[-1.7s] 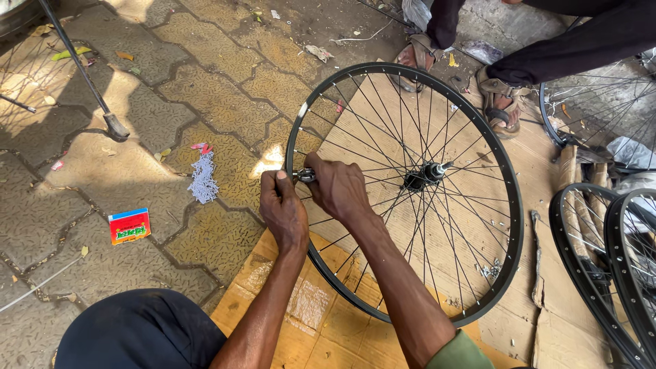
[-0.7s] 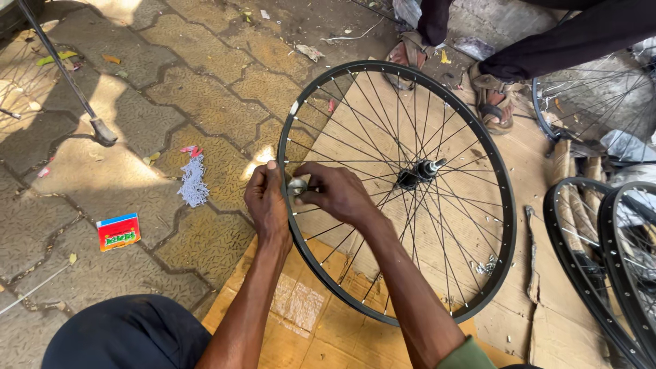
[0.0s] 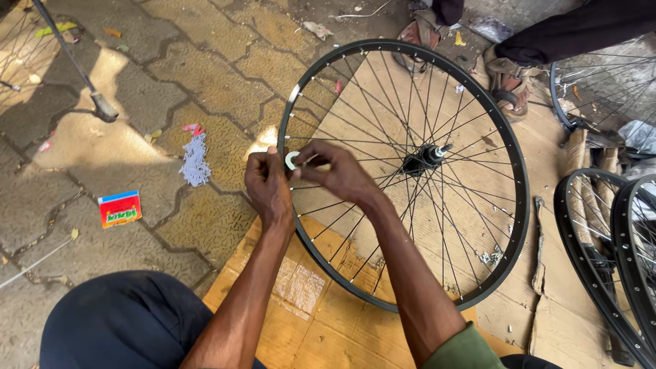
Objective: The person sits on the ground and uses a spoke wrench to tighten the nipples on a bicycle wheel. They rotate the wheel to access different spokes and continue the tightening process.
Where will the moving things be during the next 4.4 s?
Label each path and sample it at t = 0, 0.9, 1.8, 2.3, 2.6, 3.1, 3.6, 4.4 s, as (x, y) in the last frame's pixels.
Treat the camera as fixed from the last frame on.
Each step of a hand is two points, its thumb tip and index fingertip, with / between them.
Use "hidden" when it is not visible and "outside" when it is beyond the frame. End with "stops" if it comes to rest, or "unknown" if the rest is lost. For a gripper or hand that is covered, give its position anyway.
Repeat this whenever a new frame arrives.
right hand: (293, 175)/(298, 156) (290, 174)/(299, 161) (298, 178)/(304, 161) (296, 179)/(301, 164) (292, 177)/(304, 157) (295, 180)/(307, 175) (289, 163)/(297, 162) (297, 177)/(305, 164)

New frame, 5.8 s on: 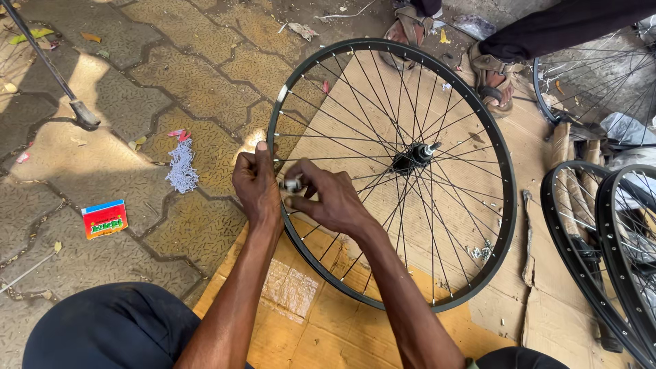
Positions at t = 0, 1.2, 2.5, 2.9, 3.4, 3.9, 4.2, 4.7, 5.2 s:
round silver spoke wrench: (291, 186) (289, 187) (288, 186) (290, 189) (298, 188) (287, 186) (288, 173) (285, 169) (287, 167)
left hand: (260, 146)/(270, 166) (258, 146)/(268, 165) (258, 147)/(266, 169) (258, 145)/(266, 167) (256, 148)/(265, 169) (258, 143)/(263, 158) (264, 150)/(270, 171) (267, 147)/(286, 165) (269, 147)/(289, 164)
right hand: (289, 206)/(295, 186) (286, 203)/(292, 185) (285, 199)/(298, 189) (287, 199)/(293, 184) (291, 198)/(297, 186) (284, 195)/(296, 176) (286, 187)/(289, 164) (351, 318)/(360, 277) (406, 289)/(413, 264)

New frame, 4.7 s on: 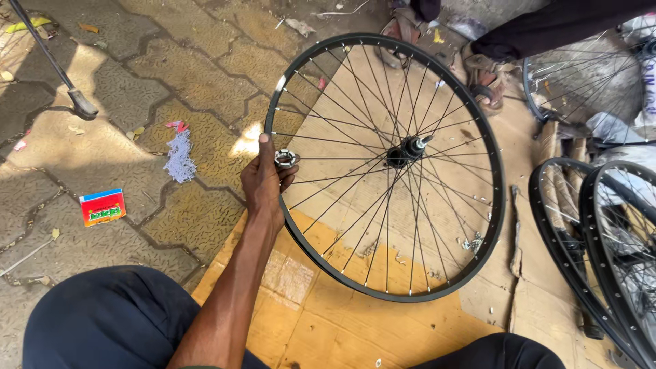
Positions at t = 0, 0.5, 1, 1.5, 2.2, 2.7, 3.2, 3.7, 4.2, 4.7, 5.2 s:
round silver spoke wrench: (285, 159) (287, 157) (288, 154) (284, 154) (307, 158) (288, 173) (280, 144) stops
left hand: (267, 136)/(285, 155) (269, 137)/(289, 154) (267, 136)/(284, 154) (259, 133)/(281, 152) (263, 131)/(269, 146) (261, 132)/(270, 148) (262, 140)/(273, 144) (265, 140)/(271, 147) (261, 138)/(270, 150) stops
right hand: (349, 301)/(358, 263) (402, 274)/(409, 251) (329, 164)/(331, 151) (284, 164)/(289, 146) (306, 171)/(305, 149) (291, 188)/(279, 164) (281, 147)/(293, 145) (281, 150)/(289, 142) (281, 150)/(289, 138) (281, 157)/(291, 142) (281, 158)/(295, 141)

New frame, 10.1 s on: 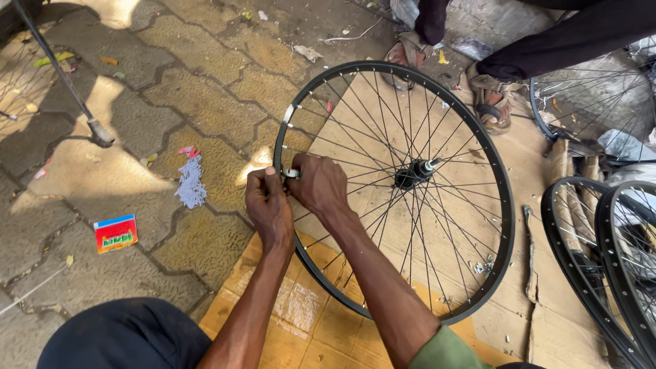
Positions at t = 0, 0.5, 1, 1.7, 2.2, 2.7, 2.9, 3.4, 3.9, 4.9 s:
black spoked bicycle wheel with white sticker: (395, 194) (396, 196) (394, 190) (398, 193) (392, 190) (398, 195) (397, 196) (398, 194) (401, 194) (398, 208)
round silver spoke wrench: (291, 173) (293, 174) (293, 171) (299, 175) (295, 172) (297, 173) (298, 174) (306, 158) (447, 239) (345, 165)
left hand: (271, 168)/(279, 180) (272, 169)/(280, 180) (274, 162)/(276, 170) (281, 165)/(281, 173) (278, 163)/(277, 174) (275, 166)/(280, 176) (276, 166)/(281, 175) (275, 166)/(283, 171) (314, 180)/(286, 154) (272, 155)/(283, 165)
right hand: (291, 180)/(298, 171) (287, 185)/(298, 164) (316, 235)/(329, 203) (445, 343)/(435, 316) (398, 362)/(406, 334) (353, 200)/(354, 189) (302, 168)/(305, 158) (307, 164)/(310, 161) (434, 239)/(446, 243) (334, 181)/(344, 153)

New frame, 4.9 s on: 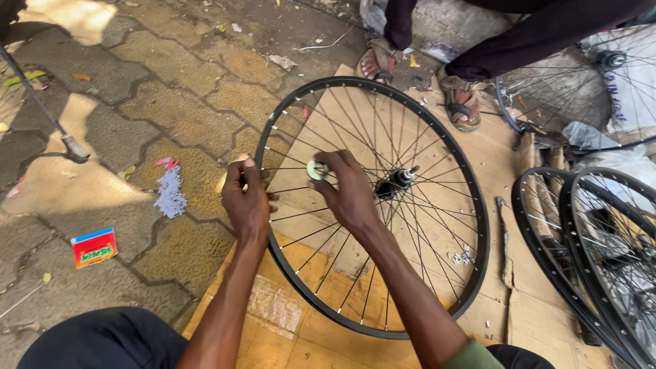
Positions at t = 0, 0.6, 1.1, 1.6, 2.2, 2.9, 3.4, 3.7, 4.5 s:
round silver spoke wrench: (318, 169) (282, 172) (272, 169) (274, 167) (284, 166) (273, 169) stops
right hand: (309, 184)/(317, 157) (277, 186)/(278, 166) (268, 179)/(276, 154) (267, 180)/(279, 166) (282, 180)/(283, 151) (269, 184)/(277, 170) (265, 181)/(269, 165) (270, 186)/(277, 172) (274, 186)/(277, 171)

